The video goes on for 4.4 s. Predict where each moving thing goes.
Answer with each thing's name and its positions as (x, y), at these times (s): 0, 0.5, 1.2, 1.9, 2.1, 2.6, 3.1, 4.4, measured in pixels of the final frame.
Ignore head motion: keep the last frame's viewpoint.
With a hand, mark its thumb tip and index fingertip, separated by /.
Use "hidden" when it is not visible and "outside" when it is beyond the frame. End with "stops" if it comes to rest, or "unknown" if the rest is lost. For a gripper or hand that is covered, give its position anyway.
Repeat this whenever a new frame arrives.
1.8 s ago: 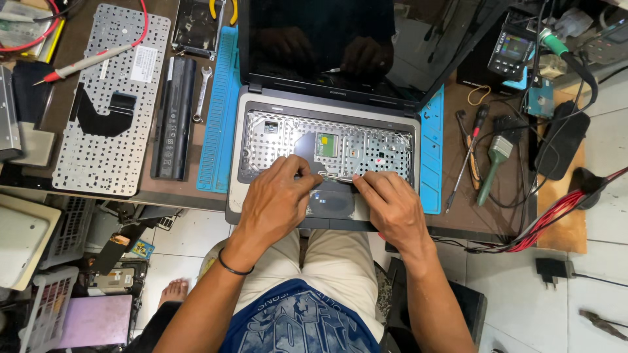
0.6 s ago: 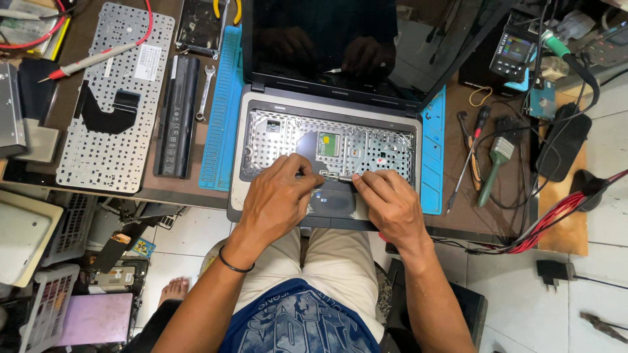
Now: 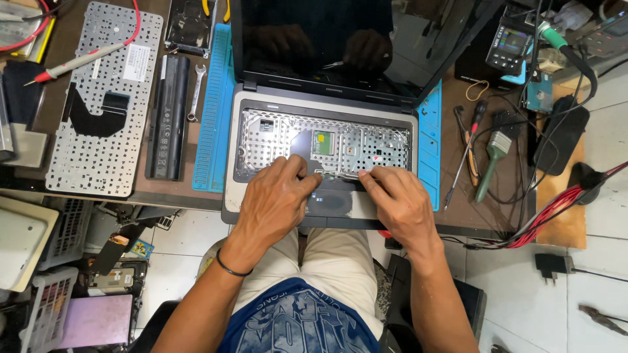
metal tweezers: (348, 176) (359, 184) (348, 202) (341, 199) (340, 198) (336, 199) (337, 197) (328, 198)
left hand: (305, 184)/(313, 185) (304, 186)/(318, 184) (295, 182)/(312, 182) (298, 189)/(309, 188) (297, 189)/(309, 188) (303, 195)/(311, 192) (315, 200)/(316, 199) (310, 194)/(313, 191)
right hand: (376, 180)/(363, 177) (386, 192)/(373, 188) (371, 206)/(361, 200) (367, 201)/(356, 199) (368, 201)/(353, 196) (364, 200)/(350, 198) (365, 195)/(348, 195) (359, 202)/(341, 199)

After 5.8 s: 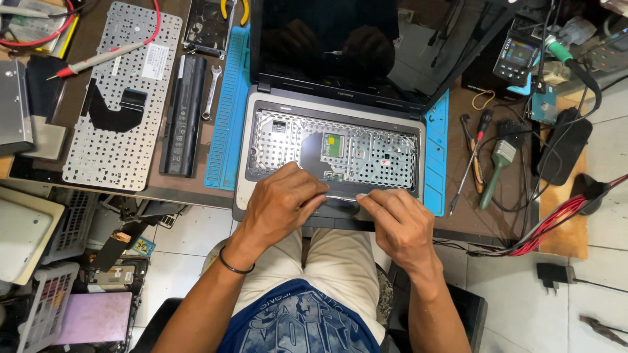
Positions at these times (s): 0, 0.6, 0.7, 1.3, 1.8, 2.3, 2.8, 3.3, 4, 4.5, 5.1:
metal tweezers: (347, 199) (349, 184) (349, 184) (346, 182) (346, 182) (346, 182) (348, 182) (350, 182) (357, 181) (359, 180) (361, 177)
left hand: (325, 195)/(325, 193) (306, 178)/(316, 175) (303, 176)/(314, 173) (301, 179)/(317, 176) (307, 184)/(320, 184) (309, 185)/(323, 181) (312, 187)/(327, 180) (308, 183)/(323, 183) (310, 187)/(327, 179) (318, 187)/(331, 183) (315, 187)/(329, 187)
right hand: (377, 202)/(359, 198) (371, 191)/(360, 188) (373, 190)/(361, 188) (371, 188)/(357, 185) (369, 191)/(356, 187) (371, 191)/(356, 186) (370, 190)/(356, 186) (375, 189)/(361, 186) (380, 188)/(368, 184) (384, 187)/(372, 184) (383, 181)/(371, 179)

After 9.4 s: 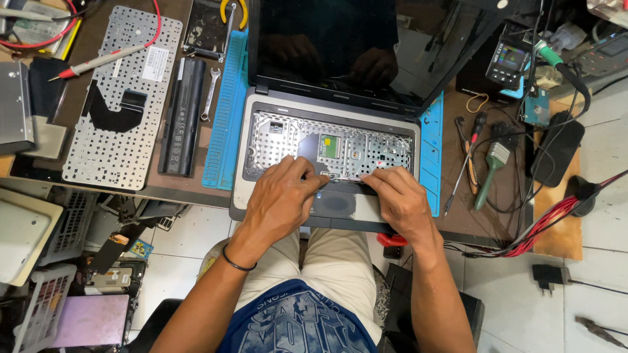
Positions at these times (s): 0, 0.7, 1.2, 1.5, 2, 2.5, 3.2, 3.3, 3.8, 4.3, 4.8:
left hand: (310, 188)/(320, 187) (310, 188)/(320, 188) (310, 187)/(321, 187) (311, 188)/(321, 188) (311, 187)/(324, 186) (309, 181)/(323, 173) (331, 176)/(331, 177) (333, 175)/(331, 176) (322, 174)/(325, 178) (311, 177)/(319, 181) (310, 178)/(318, 183)

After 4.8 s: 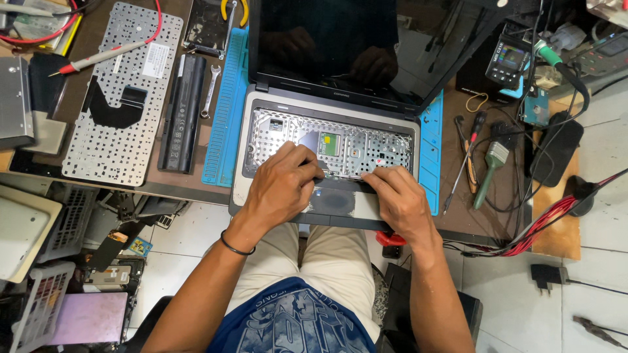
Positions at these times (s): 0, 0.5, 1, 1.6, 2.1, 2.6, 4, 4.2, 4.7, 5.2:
right hand: (377, 179)/(362, 178) (378, 182)/(363, 181) (377, 183)/(362, 181) (374, 181)/(359, 179) (372, 180)/(360, 179) (371, 178)/(360, 178) (366, 173)/(359, 175) stops

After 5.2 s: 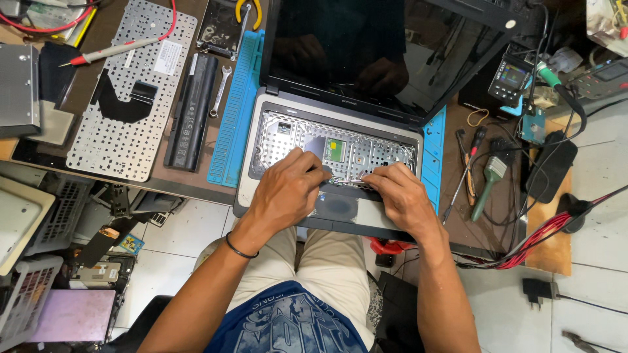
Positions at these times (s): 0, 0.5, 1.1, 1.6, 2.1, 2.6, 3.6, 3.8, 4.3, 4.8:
right hand: (371, 181)/(363, 182) (372, 181)/(362, 182) (373, 181)/(364, 182) (372, 181)/(363, 182) (375, 184)/(367, 183) (379, 186)/(366, 185) stops

